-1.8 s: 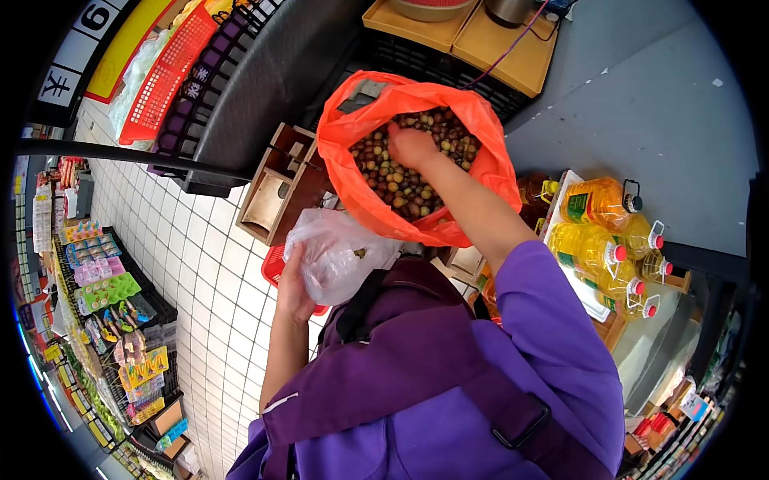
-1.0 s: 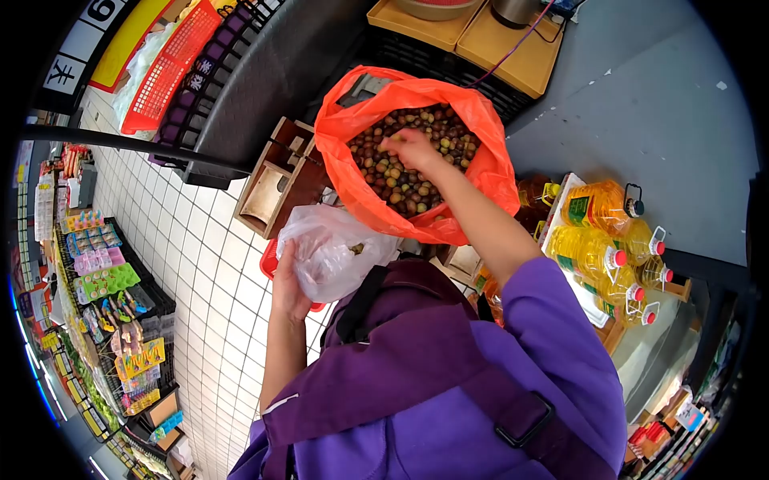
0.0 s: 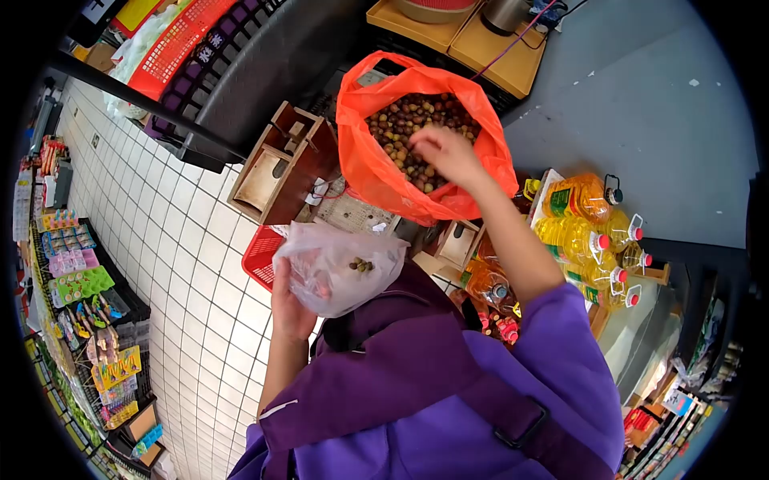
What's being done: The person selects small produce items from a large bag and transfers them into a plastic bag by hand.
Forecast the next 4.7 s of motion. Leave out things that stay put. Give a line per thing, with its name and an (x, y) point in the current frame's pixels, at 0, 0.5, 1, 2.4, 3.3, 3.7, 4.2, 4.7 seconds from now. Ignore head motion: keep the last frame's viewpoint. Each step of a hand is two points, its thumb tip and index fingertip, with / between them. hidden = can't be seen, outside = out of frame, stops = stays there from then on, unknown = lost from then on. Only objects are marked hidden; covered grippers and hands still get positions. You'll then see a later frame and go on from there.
translucent white plastic bag: (336, 266) (340, 245) (355, 239) (349, 234) stops
left hand: (275, 257)/(302, 239) (283, 236)/(306, 221) (289, 230)/(312, 215) (280, 223)/(307, 202) (283, 219)/(308, 199) (296, 218)/(326, 195) (289, 229)/(316, 204) (294, 222)/(319, 200)
right hand: (415, 153)/(411, 147) (432, 125)/(439, 118) (422, 120)/(423, 118) (387, 205)/(381, 203) (405, 142)/(401, 134) (351, 249)/(339, 234) (393, 150)/(394, 136) (412, 127)/(410, 133)

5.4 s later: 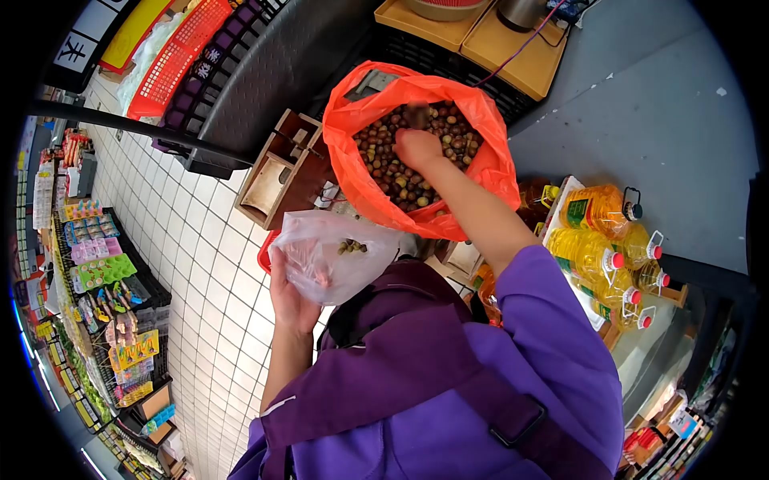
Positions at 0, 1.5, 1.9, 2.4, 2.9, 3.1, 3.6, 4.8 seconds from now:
translucent white plastic bag: (333, 254) (320, 267) (318, 275) (303, 271) (309, 268) (318, 269) (366, 250) (355, 244)
left hand: (272, 246)/(299, 225) (259, 258)/(290, 240) (254, 265)/(281, 251) (245, 262)/(270, 245) (256, 264)/(290, 239) (260, 258)/(289, 244) (319, 219)/(341, 217) (310, 218)/(337, 219)
right hand: (400, 148)/(402, 142) (365, 147)/(374, 136) (366, 142)/(371, 122) (383, 137)/(378, 133) (316, 270)/(312, 254) (356, 255)/(343, 246) (415, 129)/(432, 113) (431, 141)/(427, 136)

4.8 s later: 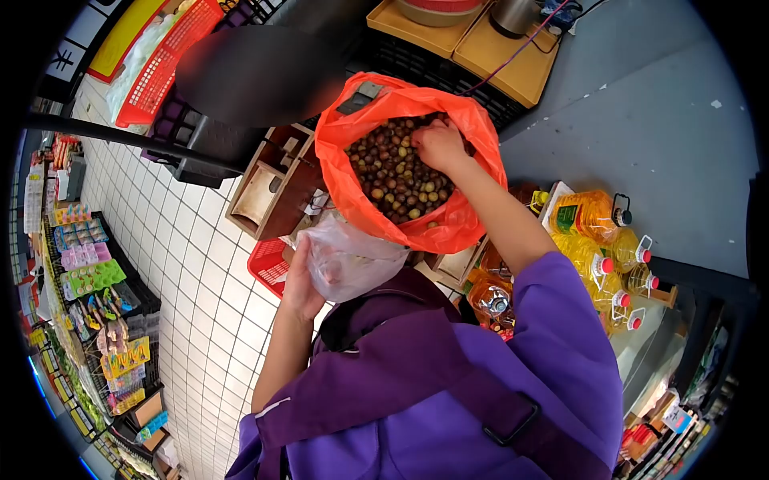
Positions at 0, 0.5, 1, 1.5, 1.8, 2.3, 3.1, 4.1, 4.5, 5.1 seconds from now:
translucent white plastic bag: (348, 258) (339, 259) (333, 264) (332, 264) (327, 267) (332, 268) (334, 270) (332, 273) (335, 270) (330, 267)
left hand: (303, 233)/(330, 233) (289, 240)/(313, 240) (284, 244)/(309, 244) (280, 244)/(307, 243) (275, 251)/(301, 247) (281, 249)/(309, 246) (279, 254)/(305, 247) (278, 256)/(304, 250) (283, 252)/(308, 248) (277, 250)/(308, 241)
right hand: (423, 152)/(418, 146) (410, 163)/(413, 157) (394, 143)/(398, 132) (379, 151)/(381, 135) (406, 147)/(408, 137) (391, 155)/(400, 146) (426, 133)/(439, 138) (435, 129)/(440, 120) (432, 134)/(435, 128) (405, 183)/(384, 182)

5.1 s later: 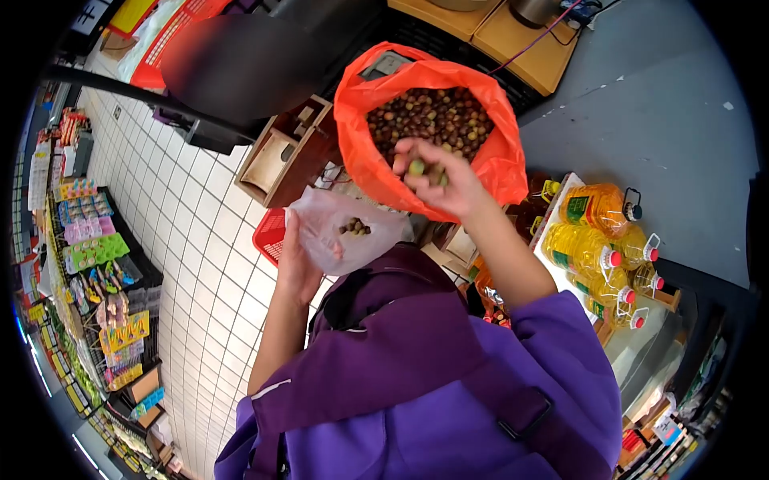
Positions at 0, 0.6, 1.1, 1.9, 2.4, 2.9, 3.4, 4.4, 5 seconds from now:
translucent white plastic bag: (342, 230) (328, 234) (358, 232) (351, 225) (351, 222) (351, 223) (352, 226) (353, 232) (345, 233)
left hand: (289, 210)/(322, 204) (259, 232)/(290, 210) (304, 210)/(335, 203) (296, 207)/(329, 199) (294, 201)/(327, 195) (300, 200)/(333, 195) (299, 202)/(332, 197) (298, 209)/(334, 203) (285, 221)/(322, 215)
right hand: (425, 148)/(403, 146) (409, 157)/(404, 148) (397, 149)/(406, 126) (451, 141)/(451, 121) (424, 162)/(420, 155) (429, 128)/(424, 126) (398, 176)/(400, 156) (406, 147)/(408, 148) (392, 206)/(402, 172)

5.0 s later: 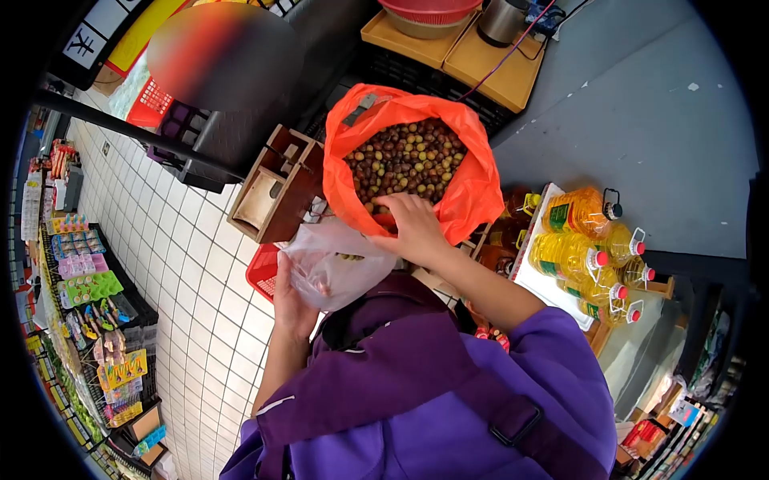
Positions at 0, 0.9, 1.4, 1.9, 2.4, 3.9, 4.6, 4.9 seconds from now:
translucent white plastic bag: (336, 262) (333, 259) (337, 261) (330, 259) (330, 262) (314, 266) (329, 263) (332, 257)
large orange bag of produce: (411, 164) (420, 146) (408, 170) stops
left hand: (280, 253)/(314, 246) (273, 242)/(305, 237) (282, 247)/(315, 242) (278, 247)/(308, 240) (274, 254)/(305, 244) (263, 264)/(295, 244) (270, 254)/(301, 237) (275, 246)/(310, 234)
right hand: (378, 234)/(384, 201) (393, 191)/(393, 186) (389, 188)/(387, 173) (398, 156)/(395, 148) (402, 137)/(395, 139) (324, 263)/(323, 257) (382, 183)/(366, 172) (418, 154)/(412, 149)

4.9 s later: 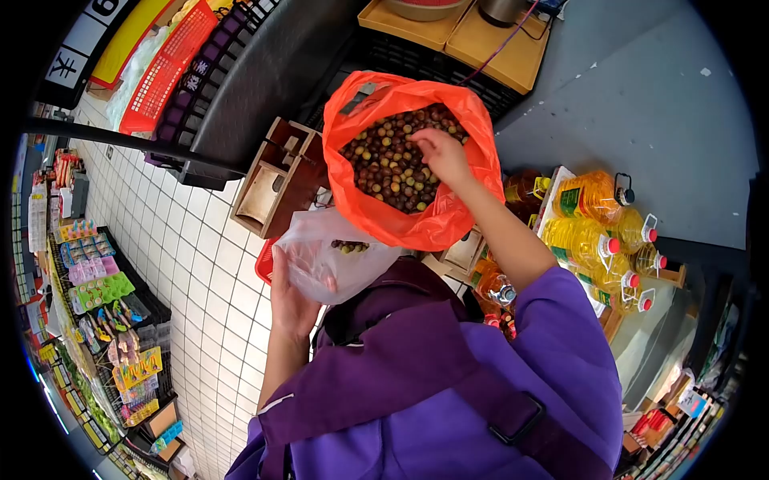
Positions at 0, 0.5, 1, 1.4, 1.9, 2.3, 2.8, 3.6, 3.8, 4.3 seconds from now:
left hand: (273, 247)/(310, 232) (270, 256)/(302, 234) (270, 251)/(306, 234) (267, 255)/(303, 234) (259, 265)/(288, 237) (262, 261)/(293, 238) (261, 260)/(294, 237) (263, 255)/(297, 234) (264, 255)/(298, 234) (260, 261)/(295, 235)
right hand: (421, 141)/(415, 136) (395, 128)/(400, 115) (413, 152)/(416, 151) (382, 193)/(380, 188) (408, 147)/(407, 138) (419, 152)/(412, 140) (427, 126)/(431, 122) (429, 137)/(423, 137) (415, 171)/(415, 154) (401, 170)/(385, 167)

